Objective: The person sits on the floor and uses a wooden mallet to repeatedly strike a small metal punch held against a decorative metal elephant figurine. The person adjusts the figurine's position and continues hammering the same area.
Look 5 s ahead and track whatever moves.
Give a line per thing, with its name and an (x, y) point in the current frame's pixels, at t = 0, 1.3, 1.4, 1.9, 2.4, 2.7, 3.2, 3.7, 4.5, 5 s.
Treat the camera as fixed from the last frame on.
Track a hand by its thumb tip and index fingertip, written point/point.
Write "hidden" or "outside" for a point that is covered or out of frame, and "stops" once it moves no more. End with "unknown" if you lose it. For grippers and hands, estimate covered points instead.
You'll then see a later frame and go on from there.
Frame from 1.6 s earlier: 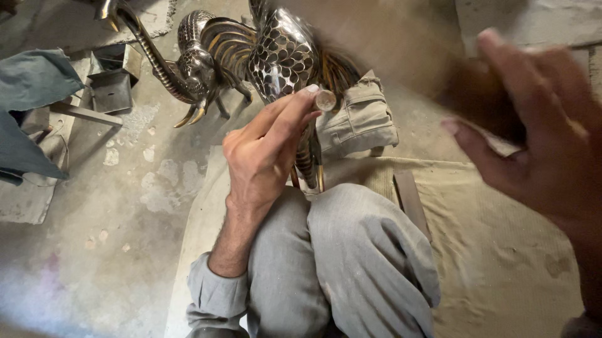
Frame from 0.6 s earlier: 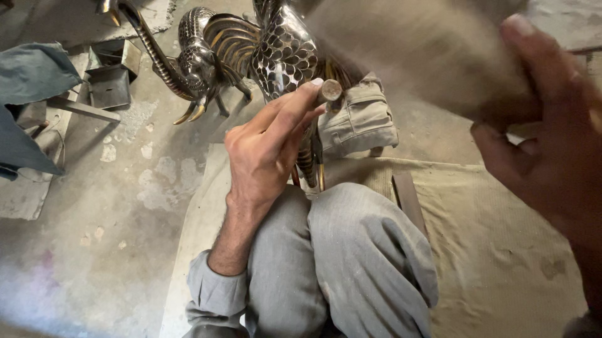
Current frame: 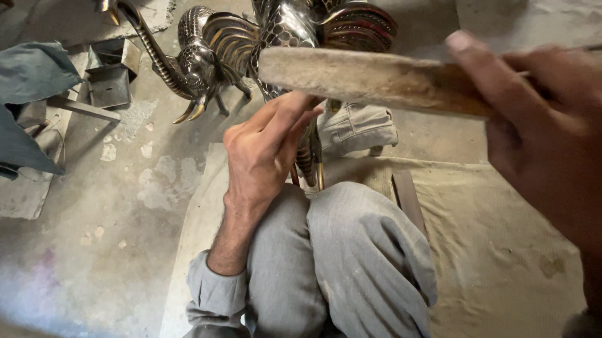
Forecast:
wooden mallet stick: (400, 83) (417, 93) (460, 73) (438, 81) (438, 79) (479, 58) (441, 78) (456, 67) (445, 72) (441, 74)
small metal punch: hidden hidden (327, 95) (322, 95) (317, 95) (314, 94) (318, 92) (321, 90) (317, 97) (313, 102)
right hand: (491, 108)/(473, 48) (506, 102)/(500, 51) (506, 100)/(513, 41) (518, 98)/(517, 34) (516, 96)/(508, 42) (513, 94)/(491, 45) (516, 92)/(507, 29) (527, 89)/(520, 40) (532, 84)/(512, 27) (539, 84)/(511, 33)

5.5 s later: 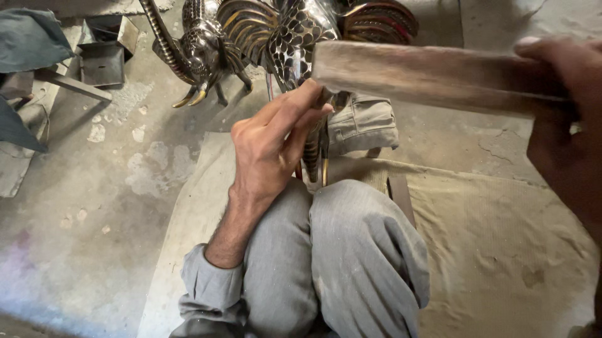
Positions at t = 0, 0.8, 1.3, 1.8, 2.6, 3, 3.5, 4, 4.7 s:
wooden mallet stick: (447, 77) (499, 52) (540, 51) (525, 49) (445, 46) (413, 60) (428, 68) (458, 57) (440, 87)
small metal punch: (324, 95) (334, 85) (336, 84) (338, 84) (319, 97) (318, 95) (323, 98) (327, 96) hidden
left hand: (322, 111)/(318, 81) (322, 113)/(318, 78) (323, 111)/(321, 73) (324, 113)/(321, 77) (320, 117)/(307, 87) (318, 118)/(304, 87) (319, 120)/(310, 95) (321, 120)/(314, 89) (323, 122)/(321, 96)
right hand: (537, 94)/(529, 56) (517, 101)/(526, 68) (513, 98)/(512, 65) (488, 113)/(508, 60) (497, 105)/(510, 42) (509, 98)/(498, 24) (503, 105)/(496, 38) (509, 110)/(538, 37) (534, 105)/(516, 48)

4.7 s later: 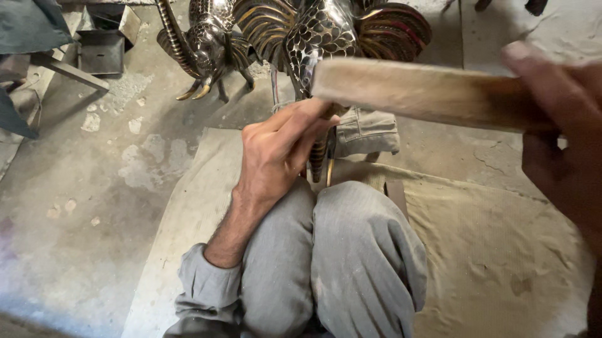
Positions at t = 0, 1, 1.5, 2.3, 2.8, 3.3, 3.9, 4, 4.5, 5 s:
wooden mallet stick: (442, 96) (432, 101) (461, 90) (444, 96) (439, 99) (501, 71) (472, 90) (426, 107) (459, 85) (451, 106)
small metal punch: hidden hidden (336, 103) hidden hidden (335, 116) (330, 114) (330, 115) (334, 116) hidden
left hand: (327, 123)/(328, 97) (327, 123)/(329, 100) (327, 124)/(324, 97) (326, 125)/(330, 103) (324, 127)/(324, 106) (326, 131)/(326, 106) (326, 131)/(321, 109) (325, 132)/(324, 116) (325, 132)/(324, 107) (327, 132)/(322, 106)
right hand: (531, 119)/(518, 62) (523, 104)/(500, 63) (526, 113)/(513, 64) (541, 101)/(523, 60) (528, 92)/(502, 58) (457, 49)/(454, 45) (528, 90)/(503, 55) (524, 96)/(500, 63) (542, 89)/(529, 55) (535, 108)/(523, 76)

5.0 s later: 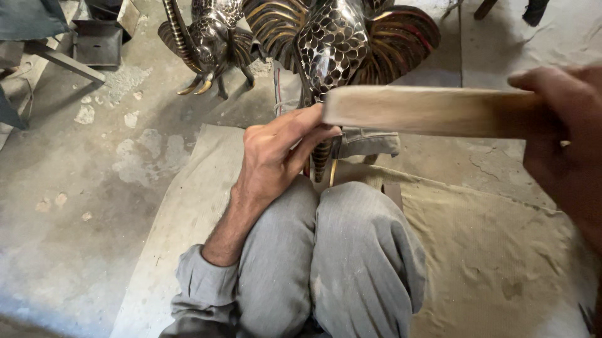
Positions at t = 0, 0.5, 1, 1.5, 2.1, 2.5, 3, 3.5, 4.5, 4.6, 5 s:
wooden mallet stick: (451, 112) (456, 113) (442, 123) (438, 125) (537, 94) (444, 123) (441, 137) (484, 167) (558, 71) (600, 62) (451, 119)
small metal punch: hidden hidden hidden hidden (344, 122) (310, 148) (277, 174) (252, 193) (389, 127) (388, 127) hidden
left hand: (330, 133)/(326, 106) (329, 133)/(329, 111) (323, 134)/(327, 113) (324, 137)/(330, 122) (329, 135)/(334, 111) (328, 136)/(331, 112) (283, 125)/(281, 113) (255, 203)/(257, 173) (367, 138)/(389, 112) (364, 140)/(387, 116) (360, 134)/(367, 117)
right hand: (534, 116)/(524, 84) (542, 109)/(533, 79) (534, 119)/(513, 87) (518, 128)/(513, 86) (532, 125)/(529, 104) (520, 127)/(521, 102) (510, 171)/(509, 138) (459, 216)/(498, 177) (505, 179)/(555, 129) (504, 178)/(534, 156) (535, 153)/(547, 81)

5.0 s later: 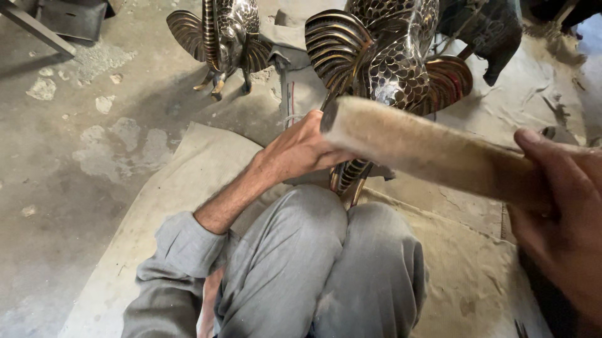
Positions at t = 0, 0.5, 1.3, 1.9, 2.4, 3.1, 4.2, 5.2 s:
wooden mallet stick: (447, 155) (424, 155) (454, 145) (497, 149) (487, 146) (453, 146) (468, 164) (554, 153)
small metal punch: hidden hidden (391, 151) (394, 148) (396, 147) hidden hidden (272, 45)
left hand: (360, 156)/(370, 141) (349, 156)/(357, 141) (365, 158)/(378, 149) (365, 158)/(384, 141) (365, 157)/(382, 139) (362, 159)/(376, 147) (353, 152)/(365, 139) (287, 63)/(267, 31)
right hand: (512, 193)/(531, 136) (516, 199)/(502, 135) (525, 189)/(526, 131) (517, 197)/(554, 128) (525, 189)/(528, 128) (528, 187)/(528, 129) (520, 200)/(528, 138) (493, 207)/(519, 191)

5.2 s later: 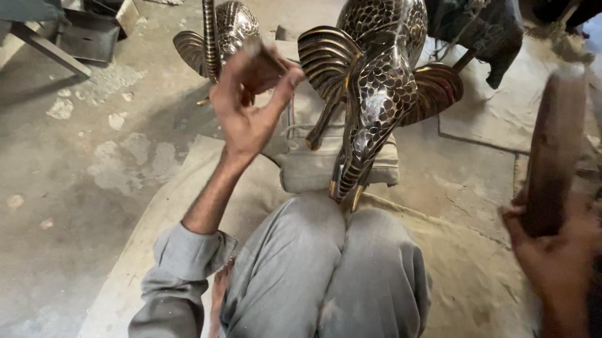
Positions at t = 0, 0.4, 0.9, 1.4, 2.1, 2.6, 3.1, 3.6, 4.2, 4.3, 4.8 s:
wooden mallet stick: (553, 155) (411, 235) (413, 241) (413, 241) (413, 241) (413, 241) (413, 241) (413, 241) (394, 262) (392, 259) (431, 224)
small metal punch: (271, 60) outside (274, 25) (284, 44) (409, 45) (366, 80) (389, 66) (332, 54) (370, 103) (377, 100) (395, 109)
large metal elephant figurine: (382, 69) (382, 69) (376, 66) (376, 65) (411, 73) (373, 92) (380, 84) (378, 80) (373, 73) stops
left hand: (286, 76)/(265, 47) (274, 19)/(271, 16) (299, 11)/(304, 27) (331, 46)/(328, 36) (425, 47)/(427, 22) (374, 94)/(377, 76) (406, 76)/(399, 56) (356, 66)/(346, 48) (370, 116)/(375, 86) (380, 122)/(384, 86) (385, 131)/(395, 97)
right hand: (501, 211)/(526, 194) (396, 253)/(407, 250) (411, 195)/(410, 180) (414, 51)/(400, 55) (424, 75)/(433, 60) (360, 113)/(363, 85) (377, 99)/(375, 73) (394, 116)/(395, 86) (378, 253)/(396, 228) (377, 266)/(392, 246) (416, 248)/(427, 229)

